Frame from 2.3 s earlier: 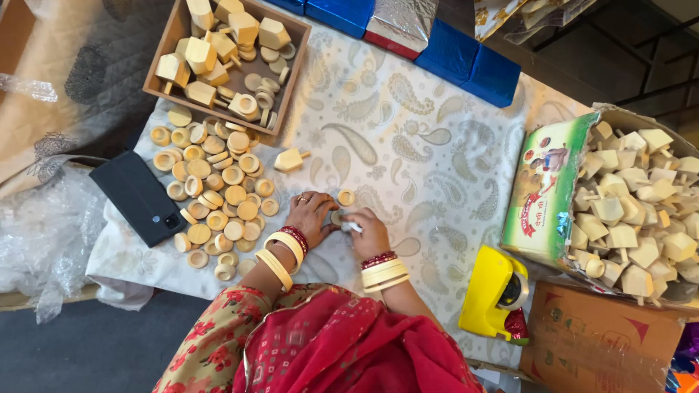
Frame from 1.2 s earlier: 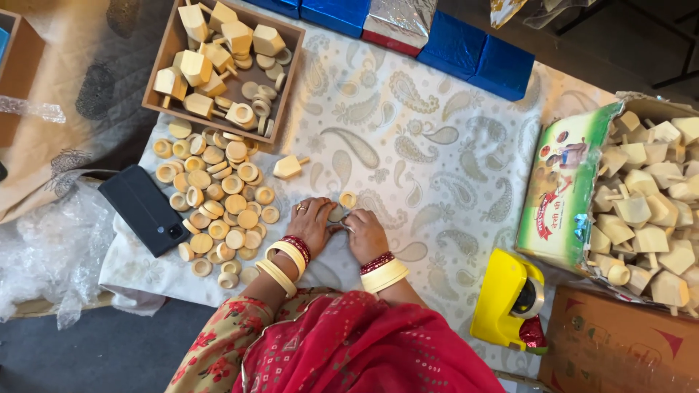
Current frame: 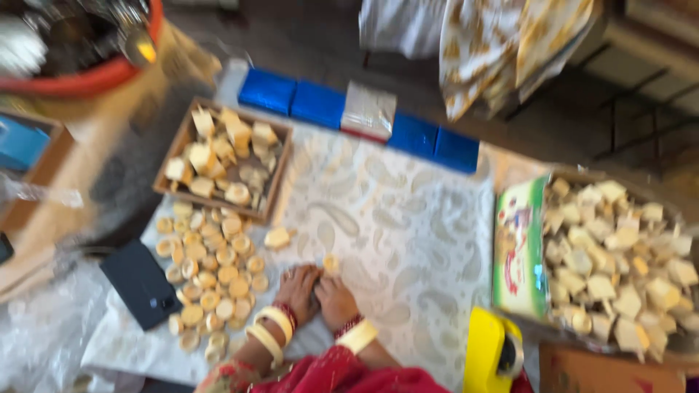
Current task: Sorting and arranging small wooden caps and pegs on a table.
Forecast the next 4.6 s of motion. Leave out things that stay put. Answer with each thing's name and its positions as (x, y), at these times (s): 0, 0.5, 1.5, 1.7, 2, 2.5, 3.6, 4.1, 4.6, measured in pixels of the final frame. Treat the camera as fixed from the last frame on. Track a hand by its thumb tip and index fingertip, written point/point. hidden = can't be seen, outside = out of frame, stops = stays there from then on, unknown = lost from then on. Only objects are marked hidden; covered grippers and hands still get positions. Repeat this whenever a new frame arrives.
round wooden cap: hidden hidden hidden hidden (349, 283) (344, 276) hidden (332, 283) hidden
round wooden cap: (331, 263) hidden hidden hidden hidden hidden hidden (356, 283) hidden
left hand: (316, 297)/(319, 269) (324, 281)/(331, 258) (338, 297)/(347, 267) (336, 300)/(348, 271) (345, 291)/(348, 280) (340, 294)/(346, 265) (334, 254)/(323, 223) (347, 266)/(353, 249) (352, 259)/(353, 252)
right hand: (319, 296)/(315, 285) (336, 302)/(332, 293) (347, 294)/(344, 285) (348, 289)/(349, 281) (375, 286)/(370, 275) (361, 285)/(356, 269) (342, 271)/(339, 263) (375, 291)/(373, 278) (362, 292)/(364, 281)

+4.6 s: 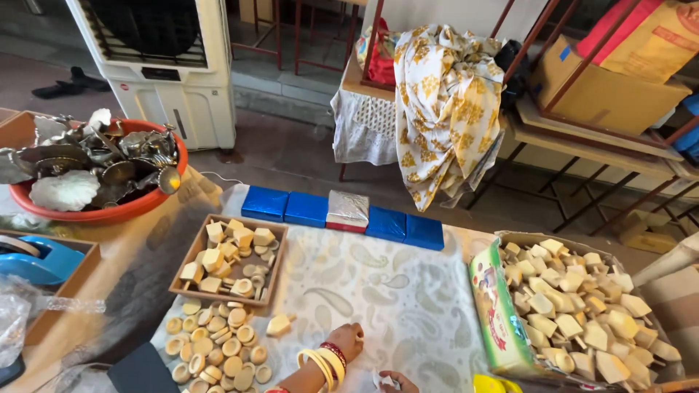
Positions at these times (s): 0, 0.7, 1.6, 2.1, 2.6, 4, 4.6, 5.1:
small crumpled white cloth: (384, 380) hidden hidden (354, 366) (374, 346) outside outside outside
left hand: (360, 345)/(360, 337) (338, 392)/(341, 378) (343, 371)/(341, 330) (344, 373)/(348, 329) (343, 373)/(349, 352) (315, 298)/(312, 283) (273, 348)/(239, 335) (325, 379)/(309, 348)
right hand: (380, 386)/(380, 373) (353, 364)/(347, 352) (355, 363)/(343, 347) (358, 367)/(350, 359) (369, 346)/(373, 331) outside outside outside

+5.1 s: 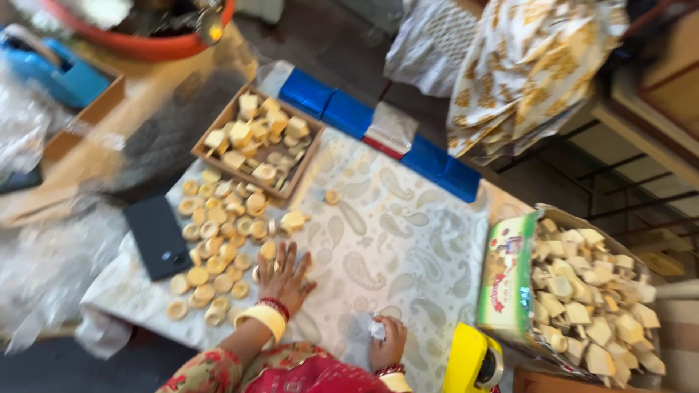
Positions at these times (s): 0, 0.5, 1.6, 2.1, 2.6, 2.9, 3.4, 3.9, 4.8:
small crumpled white cloth: (376, 330) (373, 331) (358, 297) (370, 289) (353, 301) (351, 296) (363, 294) (373, 291) hidden
left hand: (313, 282)/(306, 250) (362, 304)/(365, 269) (347, 310)/(354, 283) (355, 300)/(355, 269) (343, 297)/(357, 275) (346, 292)/(354, 272) (345, 292)/(354, 275) (349, 293)/(356, 281) (346, 295)/(348, 267)
right hand: (378, 334)/(378, 318) (373, 330)/(373, 319) (363, 306)/(359, 292) (368, 293)/(372, 281) (363, 304)/(357, 294) (366, 304)/(353, 281) (359, 297)/(357, 293) (370, 296)/(375, 279) (358, 291)/(354, 278)

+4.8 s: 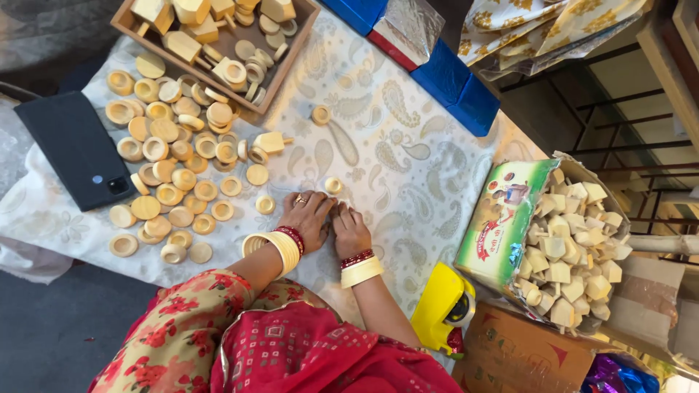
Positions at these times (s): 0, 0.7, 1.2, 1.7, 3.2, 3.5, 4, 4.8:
small crumpled white cloth: hidden hidden (358, 208) hidden (372, 223) (373, 219) (372, 220) (352, 215)
round wooden cap: hidden hidden (342, 205) hidden (354, 216) (356, 217) (362, 214) (349, 122)
left hand: (325, 228)/(331, 198) (328, 226)/(331, 191) (327, 220)/(334, 196) (322, 220)/(331, 191) (348, 207)/(350, 207) (355, 217)/(358, 217) (359, 220)/(359, 213) (341, 127)/(338, 118)
right hand: (338, 222)/(335, 209) (341, 220)/(334, 199) (354, 210)/(356, 201) (344, 223)/(335, 209) (369, 225)/(375, 214) (367, 220)/(376, 206) (362, 218)/(366, 203) (356, 209)/(352, 205)

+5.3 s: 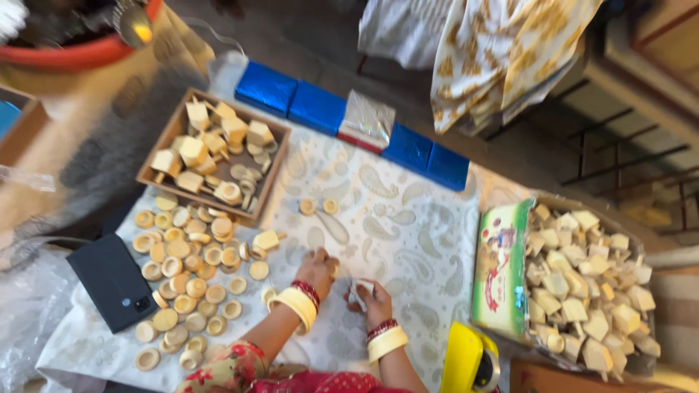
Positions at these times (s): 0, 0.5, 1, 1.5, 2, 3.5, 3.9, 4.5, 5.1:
small crumpled white cloth: (359, 291) (347, 291) (333, 291) hidden hidden hidden (357, 286) (337, 301) (345, 298)
pale round wooden cap: (334, 269) hidden hidden hidden hidden hidden (335, 294) hidden hidden
left hand: (330, 278)/(337, 264) (332, 282)/(340, 266) (326, 294)/(334, 278) (329, 289)/(335, 279) (324, 298)/(327, 278) (324, 292)/(330, 285) (333, 295)/(336, 284) (338, 276)/(340, 288) (342, 281)/(344, 297)
right hand: (360, 286)/(357, 280) (343, 287)/(344, 268) (349, 312)/(336, 289) (339, 282)/(342, 276) (333, 297)/(329, 277) (328, 297)/(327, 291) (348, 290)/(353, 281) (343, 301)/(339, 287) (355, 306)/(354, 289)

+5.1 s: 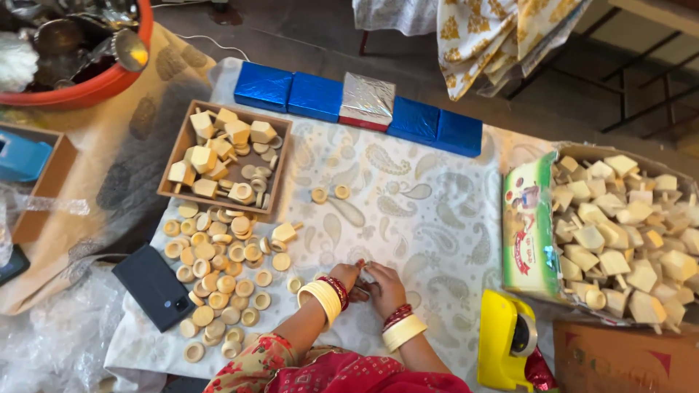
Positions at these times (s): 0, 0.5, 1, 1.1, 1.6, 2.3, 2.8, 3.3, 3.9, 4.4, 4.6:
small crumpled white cloth: (365, 275) (380, 283) (379, 282) (378, 282) (382, 280) (393, 271) (385, 268) (378, 265) (370, 279) (404, 287) hidden
pale round wooden cap: hidden (355, 253) (320, 177) (319, 178) (324, 174) stops
round wooden cap: hidden hidden (330, 300) (330, 300) (330, 300) hidden hidden (363, 270) (359, 267) stops
left hand: (361, 260)/(366, 275) (348, 259)/(349, 253) (318, 181)/(316, 174) (314, 181)/(315, 178) (327, 253)/(335, 242) (365, 281)/(373, 258) (357, 287)/(360, 248) (358, 289)/(360, 249) (355, 285)/(362, 257) (360, 267)/(358, 254) (359, 277)/(355, 255)
right hand: (375, 282)/(372, 266) (376, 285)/(380, 279) (378, 288)/(379, 277) (377, 287)/(379, 276) (381, 282)/(382, 274) (387, 271)/(391, 266) (369, 284)/(358, 263) (382, 272)/(377, 260) (373, 280)/(366, 273) (401, 281)/(403, 277) (397, 277)/(397, 265)

